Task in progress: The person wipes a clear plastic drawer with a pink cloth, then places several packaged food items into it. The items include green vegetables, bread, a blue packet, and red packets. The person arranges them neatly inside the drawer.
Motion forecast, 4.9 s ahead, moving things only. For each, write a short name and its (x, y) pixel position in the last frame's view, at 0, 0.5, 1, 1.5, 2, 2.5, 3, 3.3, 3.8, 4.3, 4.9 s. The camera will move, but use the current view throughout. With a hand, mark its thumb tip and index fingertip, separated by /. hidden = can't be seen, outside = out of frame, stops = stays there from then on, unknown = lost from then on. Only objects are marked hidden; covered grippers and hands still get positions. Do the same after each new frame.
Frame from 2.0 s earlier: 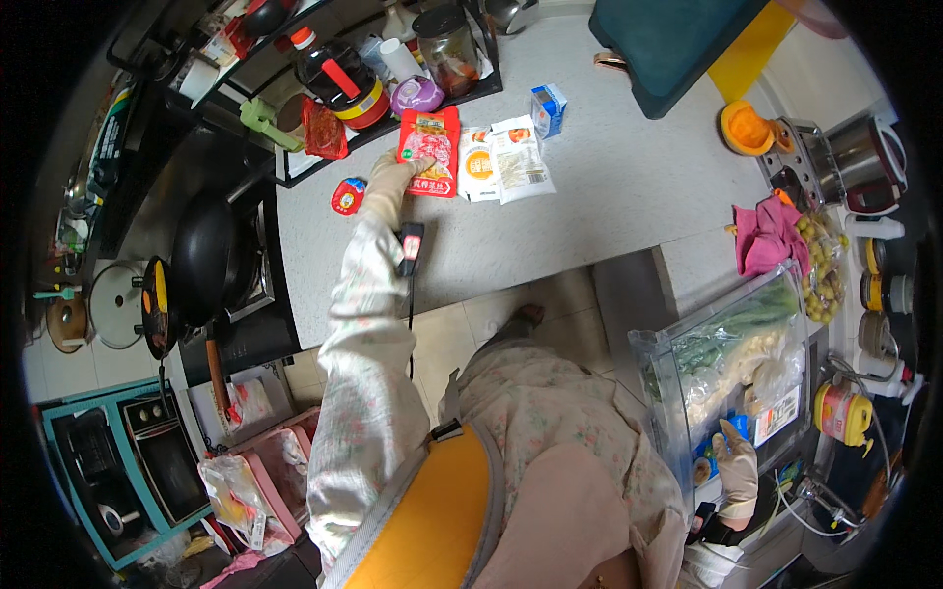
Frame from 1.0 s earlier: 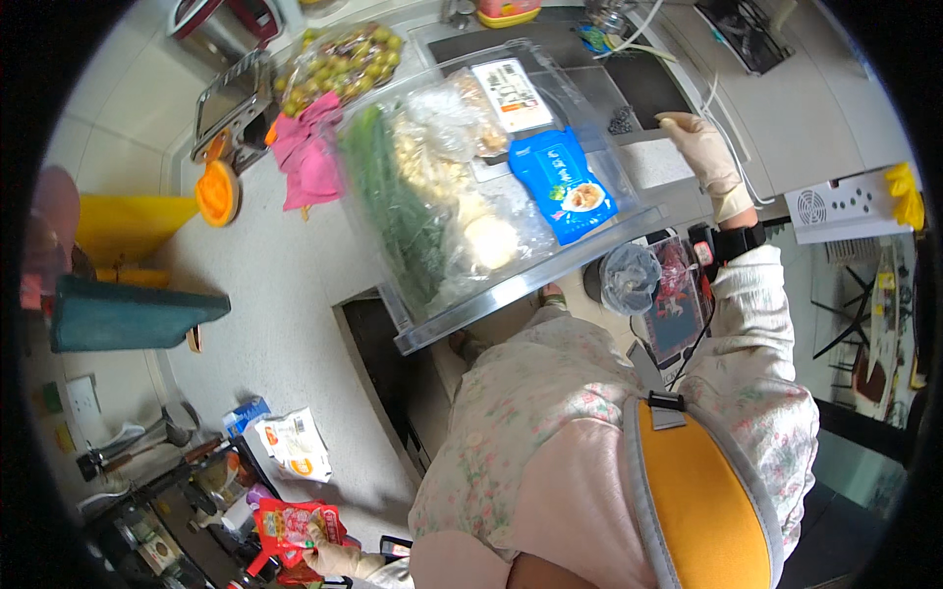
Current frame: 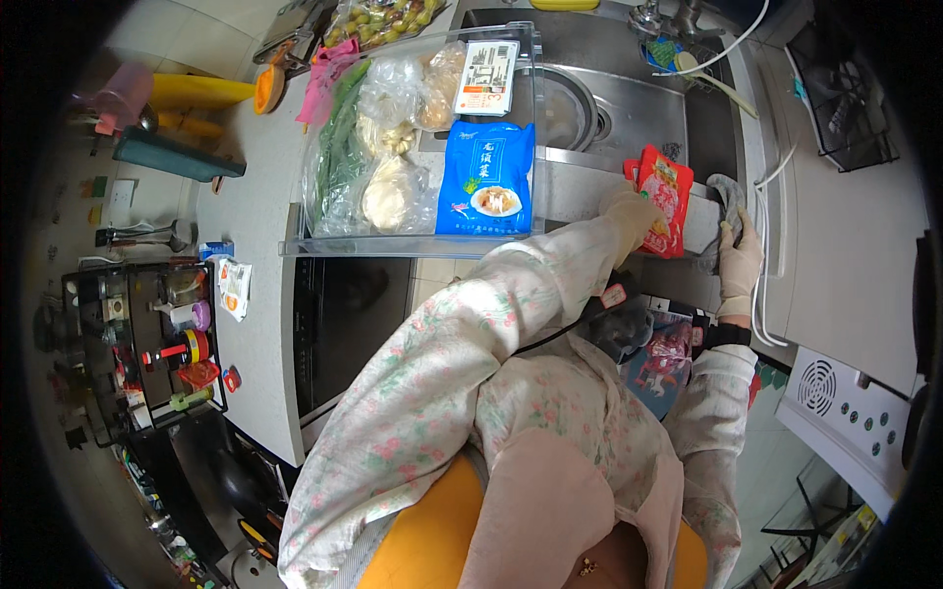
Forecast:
red food packet: (663, 202) (646, 178) (539, 122) (390, 182) (387, 156) (395, 145) (316, 241) (337, 187) (359, 201) (380, 205) (347, 169)
grey cloth: (723, 209) (747, 221) (558, 109) (492, 138) (486, 140) (533, 178) (361, 103) (392, 123) (426, 135) (452, 206) (702, 238)
left hand: (662, 220)/(643, 199) (659, 205)/(647, 172) (535, 137)/(578, 108) (506, 195)/(486, 106) (452, 168)/(475, 132) (435, 131)/(454, 98) (365, 129)/(438, 97) (365, 137)/(428, 109) (366, 146)/(440, 128) (398, 167)/(449, 153) (351, 134)/(390, 137)
right hand: (728, 225)/(742, 208) (764, 220)/(770, 215) (552, 205)/(551, 149) (488, 86)/(486, 51) (464, 65)/(471, 52) (514, 97)/(507, 82) (370, 130)/(362, 91) (391, 193)/(385, 156) (418, 187)/(414, 156) (472, 127)/(470, 108) (739, 216)/(721, 198)

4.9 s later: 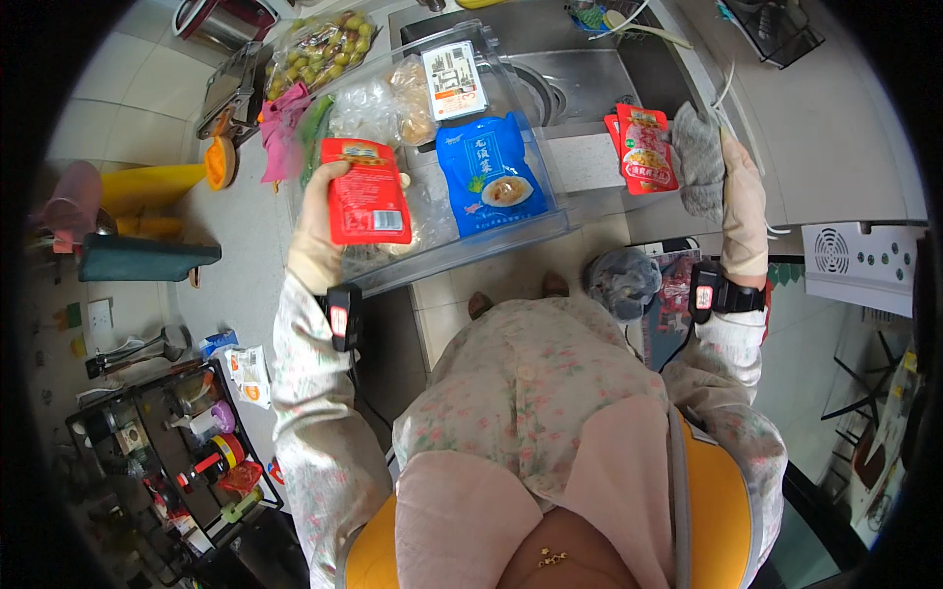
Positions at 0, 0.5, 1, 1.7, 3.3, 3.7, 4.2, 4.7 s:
red food packet: (365, 191) (430, 172) (517, 176) stops
red food packet: (645, 149) (645, 149) (645, 149) (607, 140) hidden (531, 141) (486, 139) (475, 159)
grey cloth: (698, 162) (723, 215) (718, 238) (723, 238) (553, 54) (533, 20) (545, 44) (561, 112)
left hand: (347, 162)/(382, 159) (399, 147)/(414, 146) (560, 125)/(550, 82) (608, 131)/(603, 81) unknown
right hand: (722, 132)/(701, 123) (755, 197)/(740, 186) (747, 226)/(734, 217) (746, 234)/(730, 223) (533, 155)/(542, 99) (541, 53)/(540, 22) (527, 93)/(524, 57) (543, 102)/(542, 71)

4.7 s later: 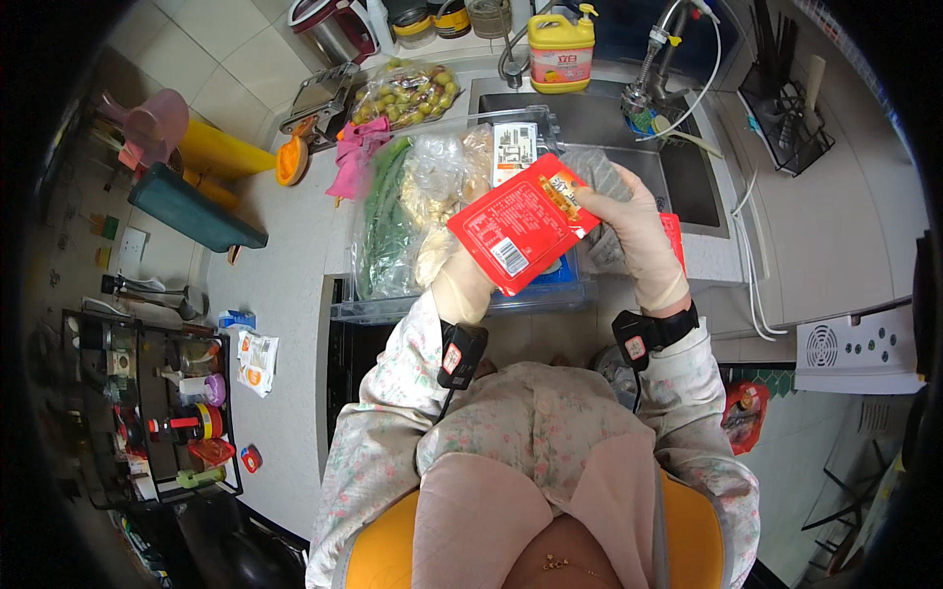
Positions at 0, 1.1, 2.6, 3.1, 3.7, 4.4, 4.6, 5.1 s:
red food packet: (523, 222) (515, 236) (481, 228) (509, 240) (500, 230) stops
red food packet: (670, 236) (670, 236) (670, 236) (656, 242) (651, 231) (684, 235) (678, 232) (595, 163)
grey cloth: (597, 199) (492, 147) (672, 263) (688, 246) (675, 233) (694, 242) (699, 230) (546, 166)
left hand: (480, 180)/(538, 177) (475, 191)/(530, 167) (469, 205)/(478, 193) (542, 224)/(535, 191) (570, 247)/(559, 210) (598, 244)/(595, 207) (644, 226)/(633, 199) (544, 161)/(584, 147)
right hand: (584, 187)/(589, 163) (505, 165)/(510, 134) (698, 248)/(687, 239) (668, 243)/(686, 240) (646, 249)/(664, 230) (686, 229)/(690, 223) (693, 225)/(687, 216) (556, 221)/(549, 175)

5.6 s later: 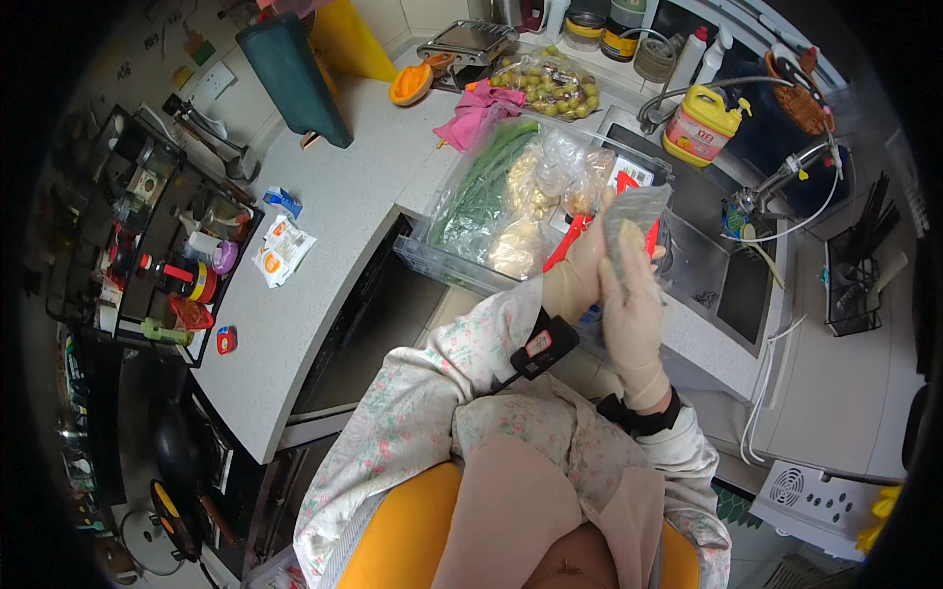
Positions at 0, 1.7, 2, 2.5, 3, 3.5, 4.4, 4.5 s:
red food packet: (637, 214) (592, 245) (597, 232) (585, 205) (603, 217) (552, 203) (593, 211) (583, 212)
grey cloth: (631, 224) (649, 191) (662, 235) (575, 213) (621, 307) (580, 254) (613, 217) (615, 224)
left hand: (612, 197)/(653, 214) (591, 195)/(631, 211) (580, 183)/(623, 196) (556, 174)/(587, 177) (590, 184)/(601, 166) (574, 208)/(608, 197) (531, 182)/(582, 178) (530, 178)/(594, 184)
right hand: (615, 256)/(631, 223) (628, 225)/(628, 208) (660, 222)/(656, 210) (587, 287)/(584, 249) (644, 264)/(631, 251) (534, 313)/(540, 275) (594, 221)/(599, 197) (615, 218)/(611, 196)

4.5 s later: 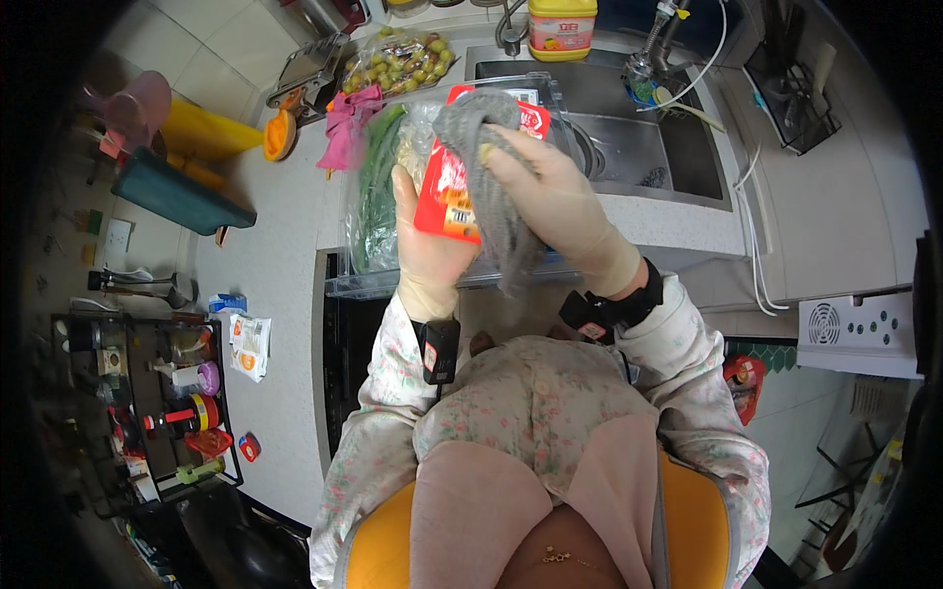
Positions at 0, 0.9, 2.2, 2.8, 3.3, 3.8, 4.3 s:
red food packet: (469, 166) (459, 170) (481, 230) (475, 206) (452, 186) (505, 195) (498, 206)
grey cloth: (489, 165) (462, 138) (482, 136) (520, 182) (506, 248) (709, 238) (707, 253)
left hand: (390, 169)/(458, 137) (402, 152)/(450, 122) (445, 186)/(487, 164) (434, 181)/(478, 160) (401, 171)/(458, 143) (501, 172)/(494, 160) (529, 214)/(493, 165)
right hand: (482, 161)/(475, 140) (477, 187)/(452, 174) (494, 190)/(472, 159) (520, 225)/(514, 207) (509, 291)/(501, 266) (716, 218)/(718, 209) (718, 229)/(723, 222)

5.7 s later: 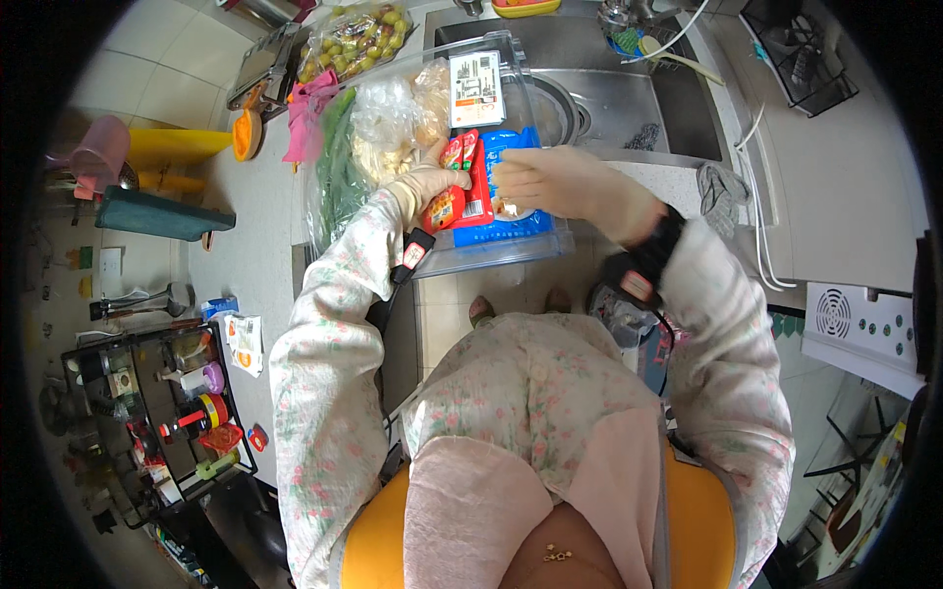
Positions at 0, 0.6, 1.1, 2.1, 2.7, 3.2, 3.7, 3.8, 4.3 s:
red food packet: (479, 191) (463, 180) (445, 185) (444, 190) (446, 196) (448, 195) (453, 202) stops
red food packet: (469, 156) (445, 181) (403, 190) (391, 203) (406, 200) (407, 206) hidden hidden hidden
red food packet: (449, 184) (438, 178) (391, 188) (381, 196) (401, 192) (400, 198) (416, 196) (419, 194) (422, 175)
left hand: (469, 184)/(453, 143) (453, 173)/(452, 143) (401, 175)/(404, 139) (386, 177)/(395, 162) (405, 178)/(417, 180) (407, 183)/(417, 179) (434, 196)/(428, 167) (438, 201)/(429, 167) (448, 194)/(388, 136)
right hand: (527, 165)/(504, 170) (473, 177)/(481, 183) (469, 159)/(479, 169) (429, 206)/(454, 184) (425, 202)/(441, 194) (429, 179)/(446, 181) (440, 183)/(455, 191) (440, 183)/(452, 193) (431, 142)/(415, 159)

